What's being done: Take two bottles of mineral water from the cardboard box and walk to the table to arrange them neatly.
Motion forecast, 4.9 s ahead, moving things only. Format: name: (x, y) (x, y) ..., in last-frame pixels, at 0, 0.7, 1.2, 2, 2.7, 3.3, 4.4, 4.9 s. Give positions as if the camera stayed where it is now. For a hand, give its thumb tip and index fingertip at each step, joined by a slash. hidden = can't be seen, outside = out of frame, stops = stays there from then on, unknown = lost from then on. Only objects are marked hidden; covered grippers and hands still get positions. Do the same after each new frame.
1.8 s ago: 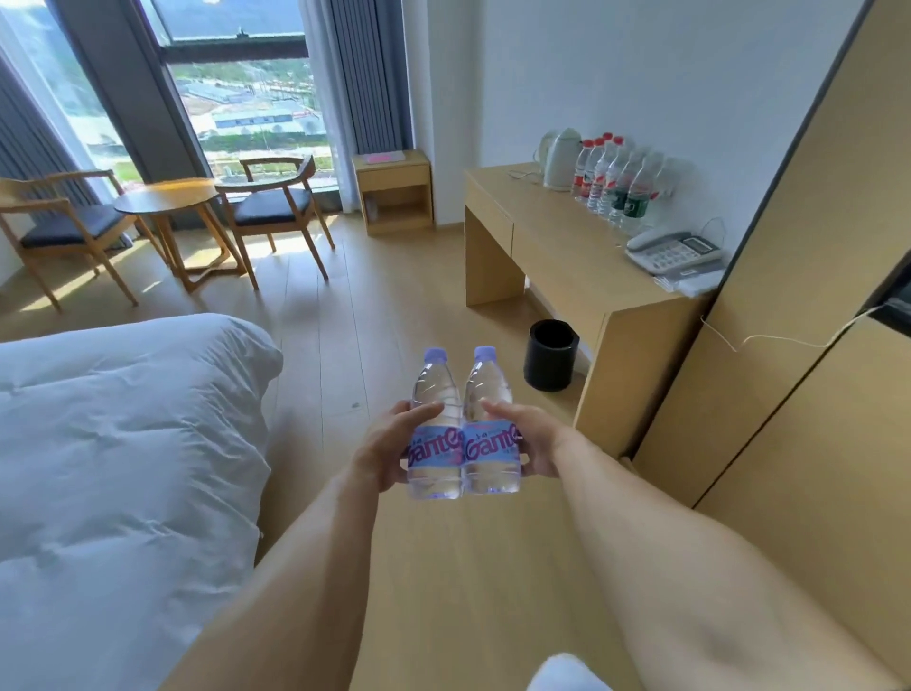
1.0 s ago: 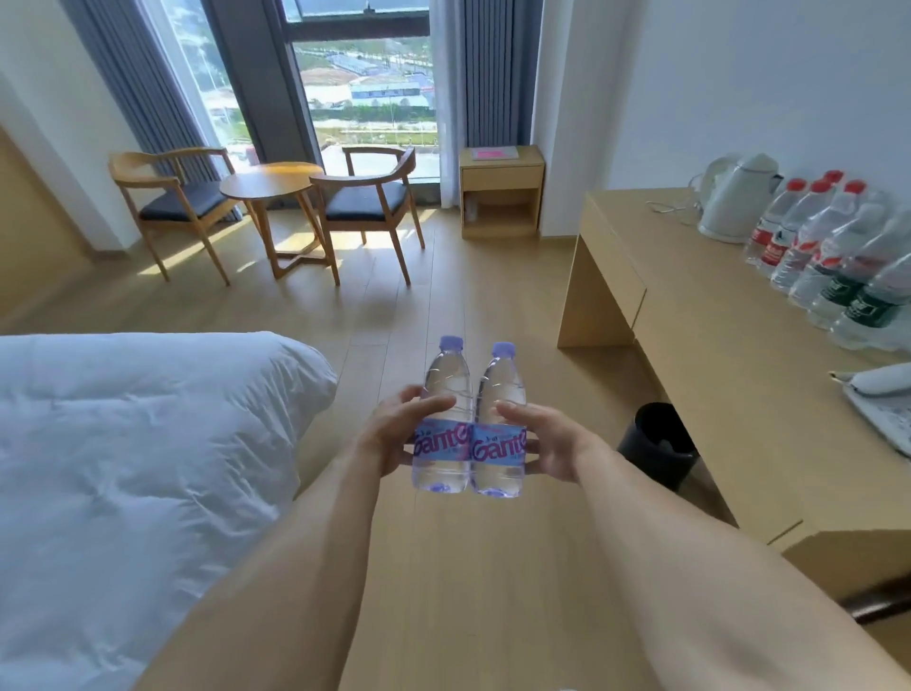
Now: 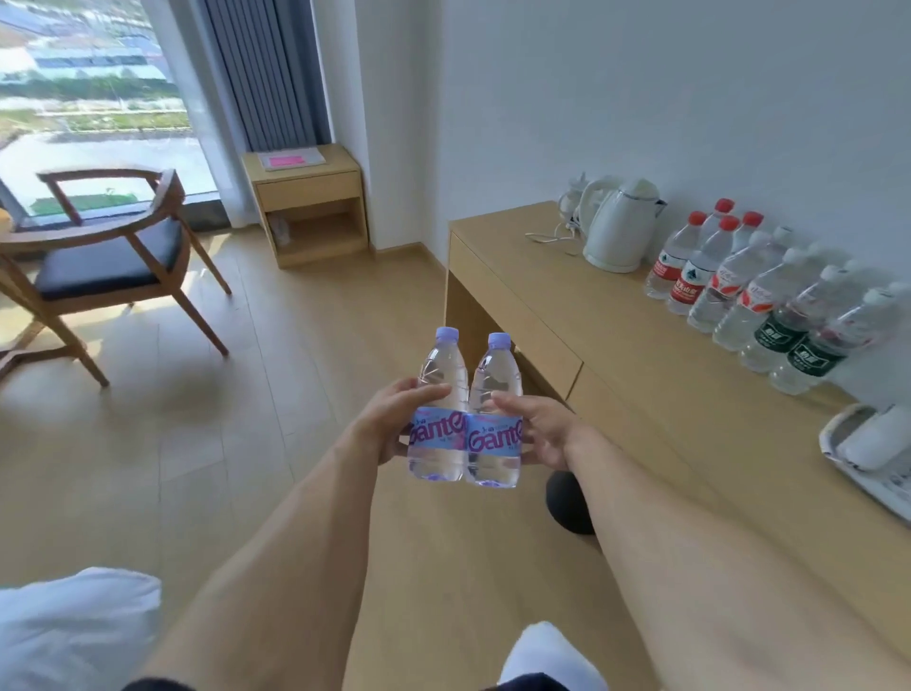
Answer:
purple-capped Ganten water bottle: (440, 409) (464, 260) (590, 241) (649, 245) (640, 252) (652, 254) stops
purple-capped Ganten water bottle: (495, 415) (499, 277) (620, 274) (679, 281) (669, 285) (678, 282) stops
left hand: (453, 394)/(443, 393) (473, 252)/(466, 257) (601, 235)/(598, 244) (640, 254)/(657, 250) (633, 268)/(652, 248) (645, 266)/(661, 249) (651, 259)/(659, 249) (653, 256)/(659, 250)
right hand: (488, 399)/(484, 410) (497, 263)/(493, 272) (619, 258)/(618, 266) (662, 278)/(685, 277) (653, 282)/(688, 279) (664, 282)/(692, 277) (673, 274)/(699, 276) (673, 273)/(700, 274)

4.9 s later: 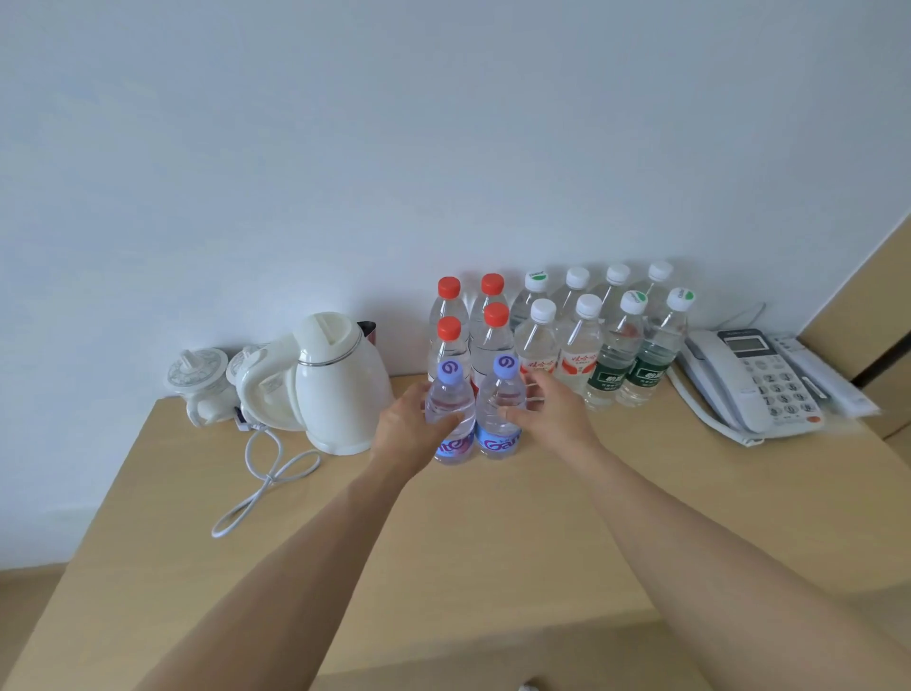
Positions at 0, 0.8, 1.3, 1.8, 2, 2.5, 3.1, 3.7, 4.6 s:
purple-capped Ganten water bottle: (451, 413) (462, 429) (462, 429) hidden hidden hidden hidden hidden hidden
left hand: (458, 415)/(441, 391) (485, 332)/(467, 312) outside outside outside outside outside outside outside
right hand: (499, 412)/(515, 383) (613, 407)/(619, 384) outside outside outside outside outside outside outside

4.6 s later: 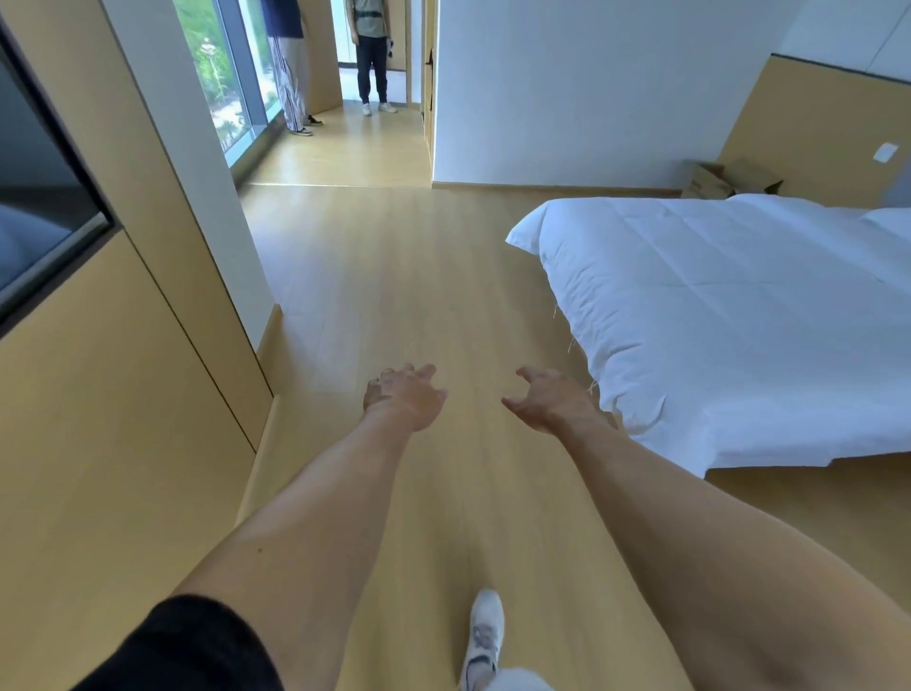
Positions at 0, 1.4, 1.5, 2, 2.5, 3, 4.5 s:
left hand: (443, 387)/(429, 373) (432, 179)/(426, 181) (431, 172)/(425, 175) (432, 154)/(429, 154) (450, 134)/(446, 134) (472, 118)/(472, 119) (557, 101)/(559, 105)
right hand: (504, 395)/(521, 370) (449, 190)/(461, 187) (446, 184)/(458, 182) (448, 161)/(458, 162) (465, 140)/(473, 142) (486, 124)/(494, 128) (562, 107)/(571, 111)

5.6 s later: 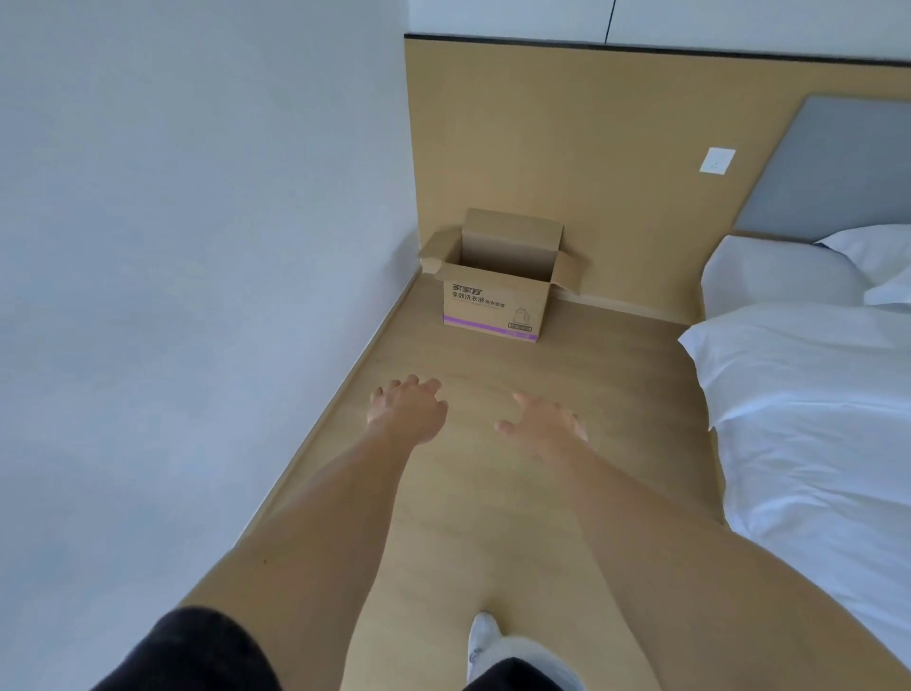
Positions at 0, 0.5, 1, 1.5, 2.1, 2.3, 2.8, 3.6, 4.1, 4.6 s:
purple-capped Ganten water bottle: hidden (478, 274) (478, 274) (478, 274) (478, 274) (478, 274) (478, 274) (478, 274) (477, 274) (496, 279)
left hand: (439, 399)/(434, 384) (455, 295)/(452, 290) (464, 220)/(463, 223) (472, 206)/(470, 212) (483, 184)/(481, 188) (484, 185)/(482, 188) (477, 208)/(474, 209) (468, 279)/(459, 274) (467, 277)/(460, 275) (469, 272)/(462, 273)
right hand: (498, 421)/(515, 394) (495, 305)/(509, 292) (497, 227)/(511, 225) (505, 209)/(518, 212) (518, 190)/(528, 192) (516, 188)/(527, 192) (496, 205)/(505, 209) (483, 281)/(487, 274) (475, 277)/(479, 274) (498, 282)/(502, 281)

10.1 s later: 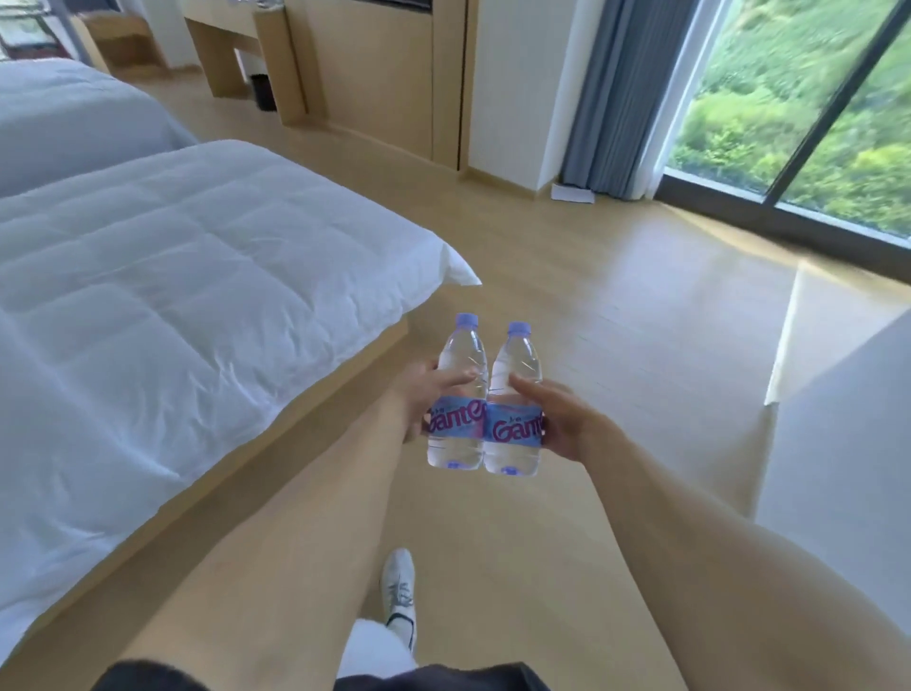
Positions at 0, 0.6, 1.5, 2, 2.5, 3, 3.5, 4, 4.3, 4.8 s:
purple-capped Ganten water bottle: (458, 396) (487, 260) (545, 164) (534, 136) (504, 104) (479, 84) (450, 77) (398, 60) (373, 59) (332, 47)
purple-capped Ganten water bottle: (514, 403) (528, 274) (571, 177) (557, 148) (525, 109) (496, 86) (462, 79) (411, 65) (386, 60) (343, 48)
left hand: (480, 374)/(474, 369) (505, 241)/(498, 243) (557, 150)/(548, 153) (545, 122)/(536, 126) (513, 91)/(505, 96) (483, 75)/(476, 76) (454, 66)/(445, 72) (403, 47)/(393, 58) (376, 48)/(368, 56) (333, 39)/(327, 44)
right hand: (504, 382)/(498, 391) (523, 253)/(523, 269) (566, 162)/(565, 176) (550, 133)/(549, 147) (522, 98)/(518, 108) (492, 80)/(492, 81) (458, 70)/(456, 77) (405, 56)/(405, 64) (380, 51)/(381, 60) (337, 40)/(337, 48)

